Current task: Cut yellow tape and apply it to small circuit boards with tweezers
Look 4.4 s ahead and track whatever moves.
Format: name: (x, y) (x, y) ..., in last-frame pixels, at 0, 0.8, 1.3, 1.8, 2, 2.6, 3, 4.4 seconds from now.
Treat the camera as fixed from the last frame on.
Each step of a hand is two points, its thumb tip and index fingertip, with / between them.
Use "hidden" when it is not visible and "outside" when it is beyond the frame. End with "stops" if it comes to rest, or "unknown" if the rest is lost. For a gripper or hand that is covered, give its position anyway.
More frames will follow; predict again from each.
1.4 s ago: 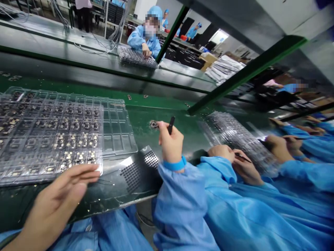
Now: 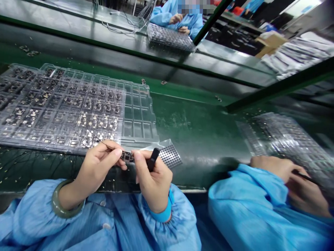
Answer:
black tweezers: (153, 158) (191, 168) (161, 163) (162, 163) (161, 164) (160, 164) (177, 171) (162, 188)
small circuit board with wire: (127, 157) (137, 193) (134, 189) (133, 188) (133, 188) (133, 188) (135, 183) (130, 176)
left hand: (123, 149)/(123, 151) (132, 176)/(132, 183) (131, 179)/(132, 184) (131, 177)/(132, 184) (131, 177)/(131, 184) (131, 177)/(130, 184) (131, 173)/(132, 177) (132, 166)/(128, 171)
right hand: (135, 153)/(129, 155) (202, 155)/(182, 160) (147, 155)/(153, 160) (147, 158)/(152, 162) (145, 160)/(150, 161) (145, 159)/(150, 159) (165, 162)/(168, 164) (149, 174)/(155, 176)

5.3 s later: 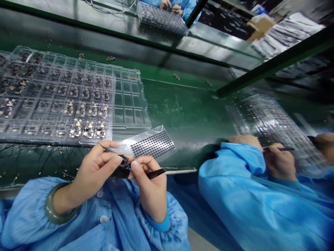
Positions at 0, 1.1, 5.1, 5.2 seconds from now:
black tweezers: (154, 174) (114, 83) hidden hidden
small circuit board with wire: (126, 163) (88, 66) hidden hidden
left hand: (122, 156)/(120, 150) (52, 137)/(47, 123) outside outside
right hand: (134, 160)/(133, 165) (96, 69)/(99, 72) unknown

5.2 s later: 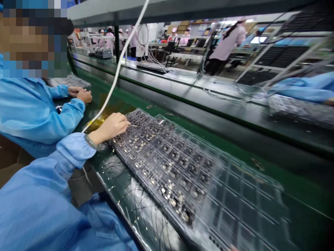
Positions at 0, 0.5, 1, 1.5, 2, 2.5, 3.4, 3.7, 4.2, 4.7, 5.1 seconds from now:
small circuit board with wire: hidden (180, 236) (188, 245) (184, 245) outside outside outside outside outside outside outside
left hand: (127, 126)/(129, 126) (154, 207)/(174, 228) (187, 221)/(182, 227) (182, 220)/(178, 224) (183, 224)/(175, 232) outside outside outside outside outside outside

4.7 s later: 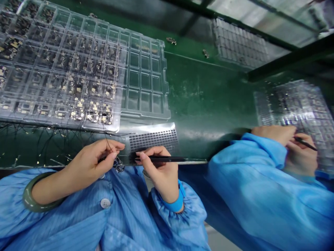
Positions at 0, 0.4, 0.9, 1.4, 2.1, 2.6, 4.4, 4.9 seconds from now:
black tweezers: (160, 159) (160, 159) (174, 160) (152, 161) (150, 157) (180, 179) hidden outside
small circuit board with wire: (118, 165) (118, 165) (118, 160) (113, 148) (112, 150) (115, 153) (109, 142) hidden
left hand: (116, 153)/(115, 158) (115, 154)/(114, 160) (116, 148)/(118, 151) (107, 139)/(106, 142) (107, 138)/(109, 143) (110, 144)/(107, 147) (95, 150)/(101, 144) (51, 112)/(47, 101)
right hand: (140, 152)/(144, 156) (140, 152)/(143, 155) (161, 150)/(163, 153) (138, 145)/(141, 147) (134, 144)/(138, 144) (174, 163)/(157, 159) unknown

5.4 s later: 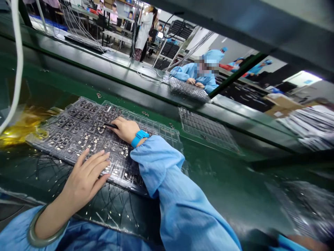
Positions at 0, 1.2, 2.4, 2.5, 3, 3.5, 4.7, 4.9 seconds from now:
black tweezers: (111, 126) (209, 143) (209, 125) (217, 122) (178, 223) (172, 222) (186, 215) (186, 216)
small circuit board with wire: hidden hidden (201, 127) (201, 123) (165, 226) (159, 225) (160, 244) (160, 244)
left hand: (106, 172)/(111, 164) (147, 226)/(159, 227) (151, 221)/(158, 223) (148, 217)/(157, 220) (162, 207)/(159, 214) (154, 211)/(154, 218) (154, 230)/(154, 236) (153, 228)/(153, 236)
right hand: (111, 126)/(112, 124) (204, 142)/(207, 140) (199, 122)/(200, 122) (206, 122)/(200, 125) (167, 221)/(163, 224) (163, 222)/(159, 223) (168, 207)/(170, 207) (167, 207)/(170, 209)

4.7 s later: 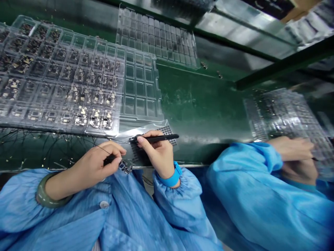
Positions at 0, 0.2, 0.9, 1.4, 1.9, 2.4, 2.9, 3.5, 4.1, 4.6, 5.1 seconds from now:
black tweezers: (156, 139) (154, 140) (155, 138) (166, 152) (155, 151) (152, 153) (152, 157) (159, 158) (137, 174) (121, 217) (133, 182)
small circuit board with wire: (125, 166) (125, 166) (125, 165) (126, 160) (121, 161) (119, 160) (120, 157) (116, 157) (113, 157) (110, 166) (106, 167)
left hand: (119, 158)/(119, 162) (119, 157)/(119, 162) (119, 156)/(118, 162) (118, 151)/(118, 156) (116, 151)/(119, 154) (116, 149)/(119, 153) (117, 148)/(119, 151) (108, 152)/(111, 155) (104, 157)/(111, 157) (101, 168)/(106, 172) (98, 168)/(100, 169)
right hand: (137, 138)/(141, 137) (137, 137)/(140, 138) (137, 136)/(141, 137) (151, 145)/(153, 148) (134, 146)/(140, 147) (130, 148)/(136, 149) (129, 149)/(134, 151) (145, 149)/(137, 148) (120, 159)/(114, 161) (119, 178)/(107, 175) (114, 169)/(106, 165)

